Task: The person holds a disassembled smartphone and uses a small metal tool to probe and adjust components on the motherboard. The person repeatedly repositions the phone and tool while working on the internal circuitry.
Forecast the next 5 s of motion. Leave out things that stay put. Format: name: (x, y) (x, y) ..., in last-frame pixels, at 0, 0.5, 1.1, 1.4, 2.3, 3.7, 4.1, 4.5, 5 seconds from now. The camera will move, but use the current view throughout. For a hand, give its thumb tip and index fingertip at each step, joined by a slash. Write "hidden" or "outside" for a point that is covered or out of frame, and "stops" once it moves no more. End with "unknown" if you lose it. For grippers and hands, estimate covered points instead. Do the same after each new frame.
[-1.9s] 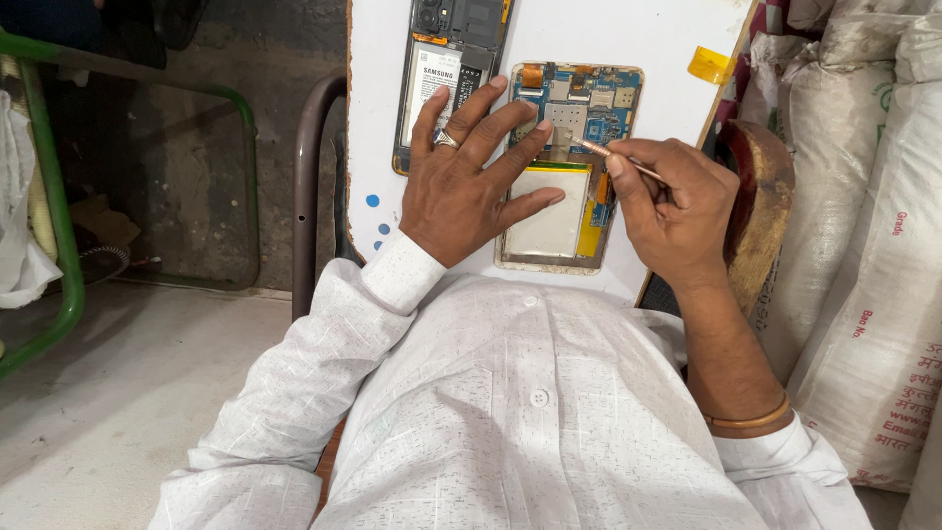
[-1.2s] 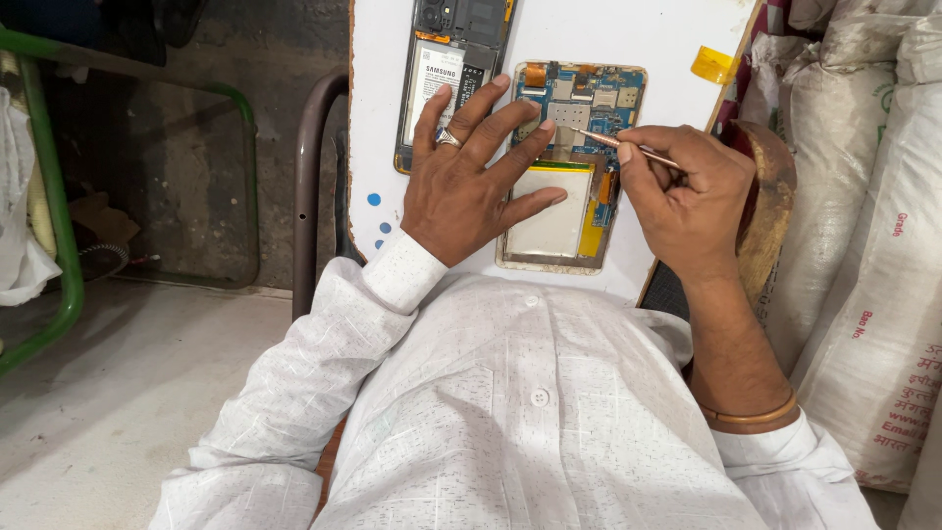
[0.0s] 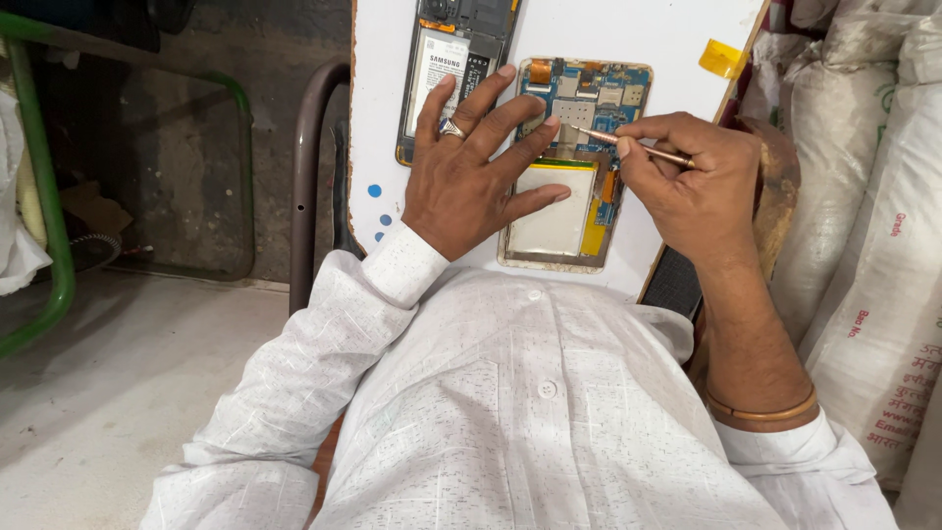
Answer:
small metal precision screwdriver: (630, 144) (628, 147) (631, 146) (632, 142) (625, 142) (621, 145) (622, 142) (620, 142) (612, 153)
right hand: (625, 141)/(625, 138) (624, 142)/(622, 135) (626, 140)/(624, 137) (625, 136)/(622, 130) (617, 136)/(613, 131) (611, 139)/(611, 131) (614, 134)/(614, 128) (609, 140)/(608, 129) (603, 159)/(602, 136)

